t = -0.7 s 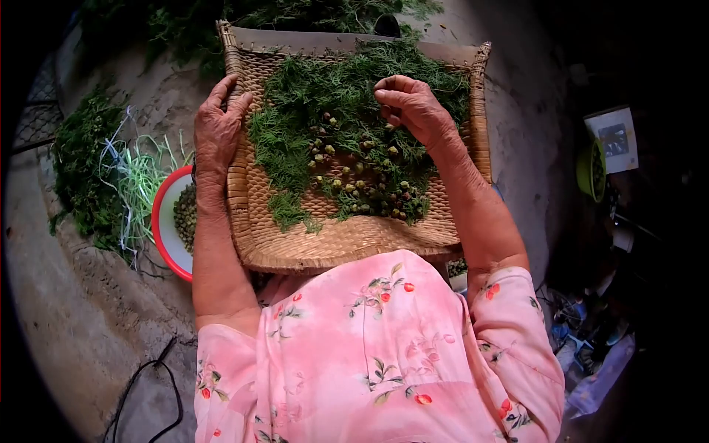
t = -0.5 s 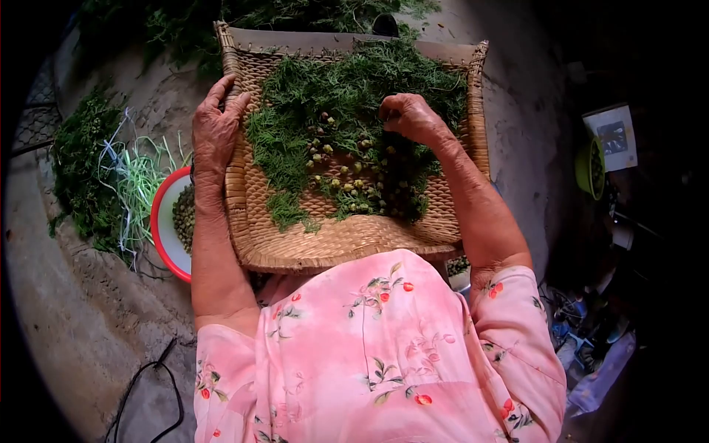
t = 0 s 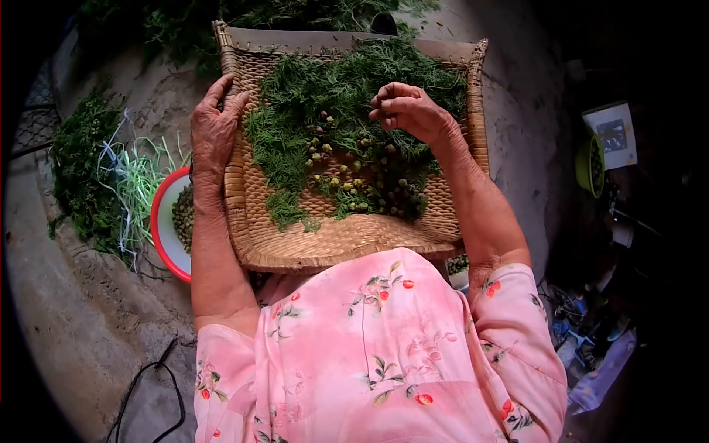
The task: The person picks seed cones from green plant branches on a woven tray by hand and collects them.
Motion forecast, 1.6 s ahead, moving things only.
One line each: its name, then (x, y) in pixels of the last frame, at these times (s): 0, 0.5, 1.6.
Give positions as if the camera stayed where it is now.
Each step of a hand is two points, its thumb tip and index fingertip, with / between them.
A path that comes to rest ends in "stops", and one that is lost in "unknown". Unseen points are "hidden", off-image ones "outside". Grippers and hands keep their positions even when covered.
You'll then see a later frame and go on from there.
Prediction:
right hand: (382, 104)/(377, 100) (362, 132)/(362, 122) (347, 141)/(344, 135)

